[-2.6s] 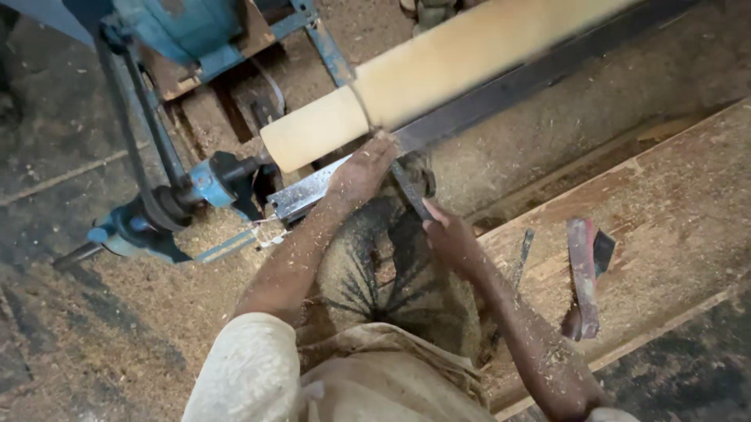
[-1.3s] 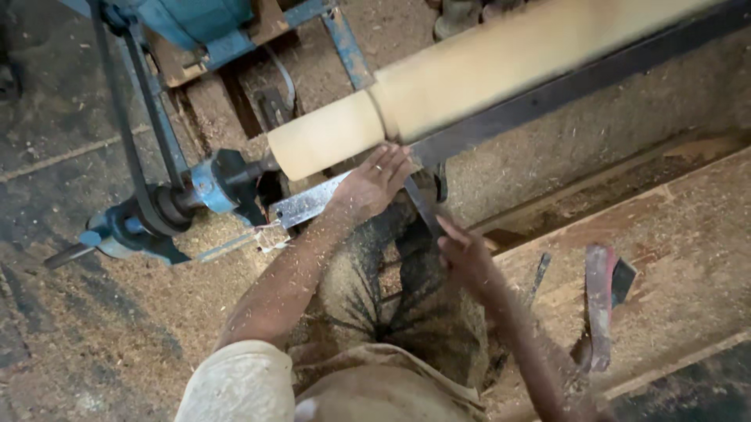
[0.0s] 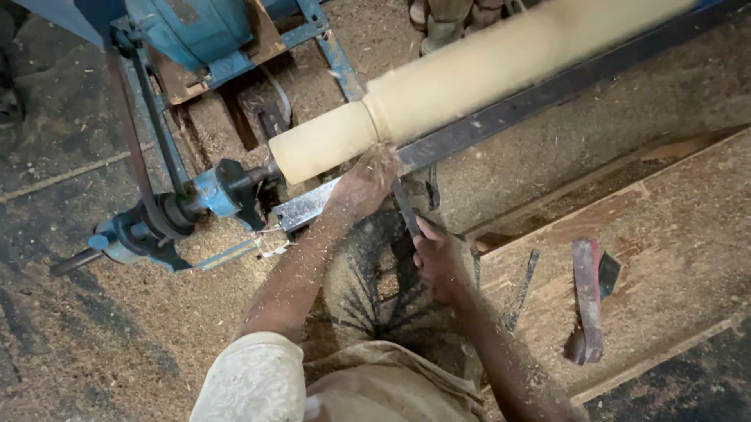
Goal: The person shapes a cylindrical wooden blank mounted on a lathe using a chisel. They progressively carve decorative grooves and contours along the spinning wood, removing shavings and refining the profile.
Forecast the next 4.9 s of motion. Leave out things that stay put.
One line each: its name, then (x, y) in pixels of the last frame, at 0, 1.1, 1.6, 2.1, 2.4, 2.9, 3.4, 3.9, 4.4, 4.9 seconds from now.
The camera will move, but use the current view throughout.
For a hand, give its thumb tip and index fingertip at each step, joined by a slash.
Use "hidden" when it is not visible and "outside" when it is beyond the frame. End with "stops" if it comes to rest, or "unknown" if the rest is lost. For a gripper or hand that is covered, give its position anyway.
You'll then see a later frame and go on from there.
long flat steel chisel: (402, 202) (402, 200) (404, 200) (473, 221) (403, 205) (405, 212) (406, 212) (410, 211) (409, 213) (411, 206)
left hand: (382, 183)/(391, 155) (388, 198)/(389, 156) (388, 173)/(394, 153) (454, 233)/(446, 232) (406, 214)/(397, 212) (407, 193)/(414, 172) (404, 190)/(416, 168) (395, 191)/(411, 170) (397, 193)/(412, 170) (389, 189)/(408, 168)
right hand: (417, 240)/(413, 223) (420, 237)/(413, 216) (415, 235)/(416, 214) (480, 257)/(497, 236) (416, 264)/(405, 265) (404, 257)/(407, 229) (404, 253)/(405, 228) (410, 253)/(415, 229) (410, 254)/(409, 228) (420, 251)/(421, 226)

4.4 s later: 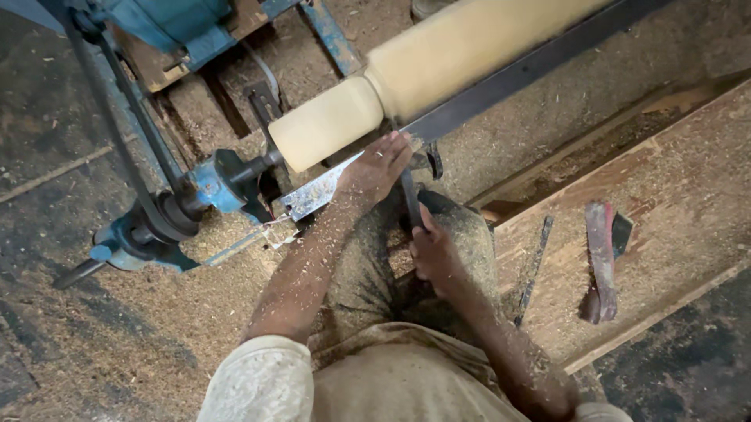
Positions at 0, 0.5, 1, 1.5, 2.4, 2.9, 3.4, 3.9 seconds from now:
long flat steel chisel: (408, 190) (411, 183) (411, 180) (409, 174) (434, 189) (350, 212) (350, 210) (336, 209)
left hand: (394, 170)/(408, 145) (386, 167)/(404, 144) (385, 163)/(401, 140) (389, 166)/(401, 139) (451, 224)/(446, 223) (326, 202)/(333, 174) (323, 164)/(318, 157) (354, 165)/(353, 147)
right hand: (413, 232)/(410, 206) (423, 228)/(422, 202) (427, 220)/(426, 194) (430, 217)/(428, 193) (450, 252)/(448, 231) (379, 255)/(381, 266) (370, 250)/(366, 223) (361, 249)/(351, 222)

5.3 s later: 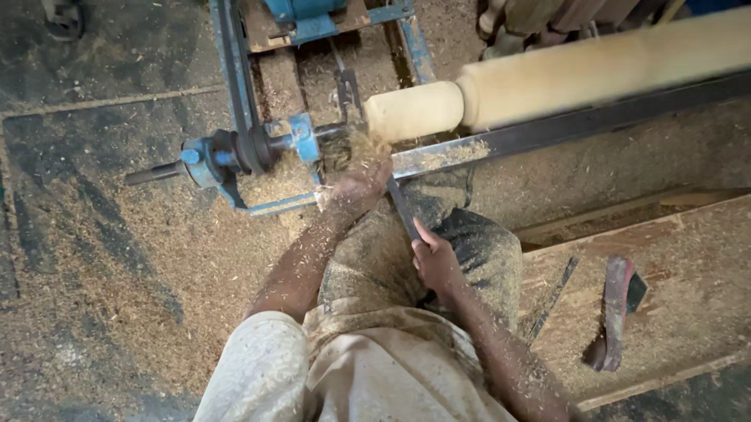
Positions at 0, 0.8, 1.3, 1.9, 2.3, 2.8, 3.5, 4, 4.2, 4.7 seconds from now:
left hand: (371, 164)/(389, 156) (395, 170)/(406, 161) (386, 173)/(396, 160) (389, 173)/(393, 155) (388, 175)/(391, 156) (387, 177)/(392, 158) stops

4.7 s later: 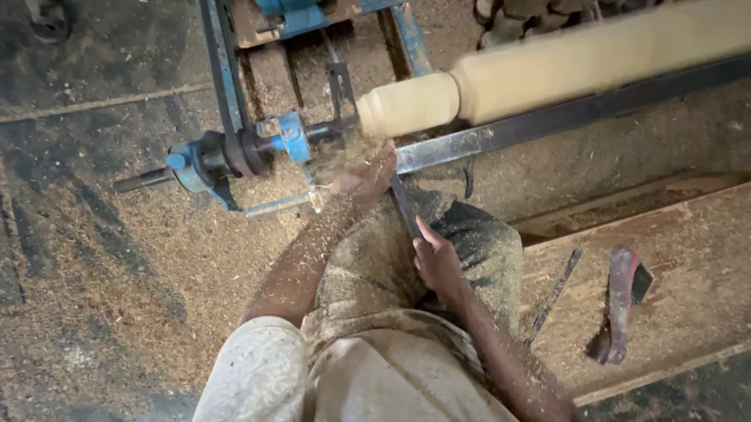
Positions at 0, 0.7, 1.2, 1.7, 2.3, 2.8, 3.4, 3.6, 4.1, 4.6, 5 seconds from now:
long flat steel chisel: (401, 199) (405, 197) (407, 215) (349, 227) (391, 209) stops
left hand: (385, 173)/(391, 154) (384, 170)/(386, 150) (357, 213)/(349, 182) (221, 299)/(200, 277) (377, 188)/(396, 170) (385, 188)/(394, 170) (375, 186)/(390, 164) (376, 184)/(388, 163) (377, 184)/(391, 164) (378, 188)/(395, 167) (383, 185)/(393, 164)
right hand: (416, 242)/(415, 217) (421, 238)/(418, 214) (437, 246)/(434, 219) (392, 268)/(389, 246) (398, 260)/(405, 234) (400, 259)/(406, 233) (415, 247)/(415, 221) (417, 243)/(416, 216) (411, 250)/(414, 224) (398, 257)/(405, 232) (403, 256)/(409, 231)

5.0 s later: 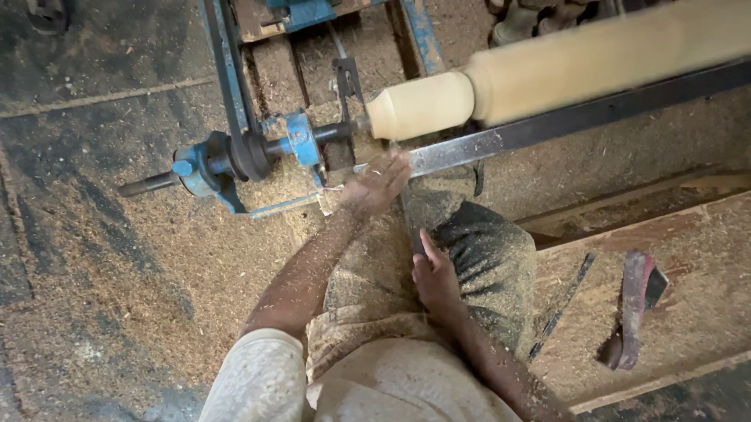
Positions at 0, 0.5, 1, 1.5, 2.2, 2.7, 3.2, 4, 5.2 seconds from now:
long flat steel chisel: (408, 209) (410, 207) (410, 209) (411, 208) (412, 207) (413, 208) (451, 214) (413, 220) (409, 220)
left hand: (395, 185)/(406, 164) (394, 184)/(402, 162) (390, 181)/(402, 162) (391, 185)/(402, 163) (388, 184)/(398, 165) (389, 182)/(394, 167) (365, 220)/(357, 188) (412, 253)/(420, 235) (399, 195)/(408, 179)
right hand: (416, 259)/(421, 233) (421, 255)/(425, 228) (424, 254)/(426, 226) (426, 251)/(427, 223) (433, 246)/(429, 218) (434, 244)/(430, 217) (452, 264)/(451, 236) (428, 281)/(426, 280) (421, 275)/(423, 248)

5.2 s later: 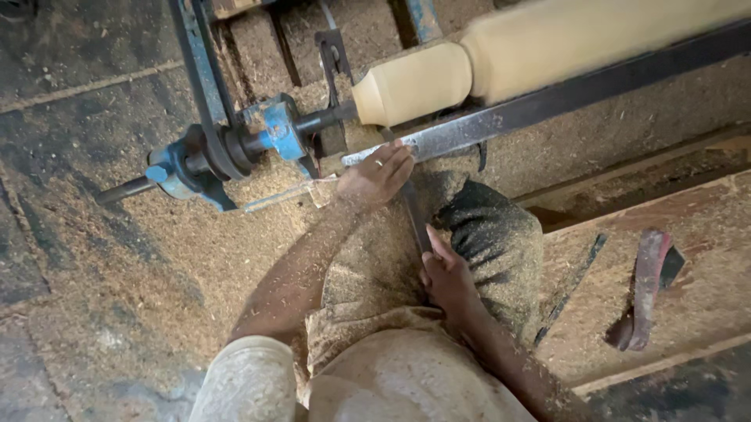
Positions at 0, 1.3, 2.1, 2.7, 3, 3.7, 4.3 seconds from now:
long flat steel chisel: (412, 202) (414, 199) (415, 199) (425, 195) (426, 193) (425, 189) (419, 190)
right hand: (426, 259)/(428, 231) (430, 252)/(431, 220) (432, 250)/(433, 220) (440, 249)/(440, 219) (445, 249)/(443, 215) (444, 234)/(444, 209) (436, 237)/(437, 213)

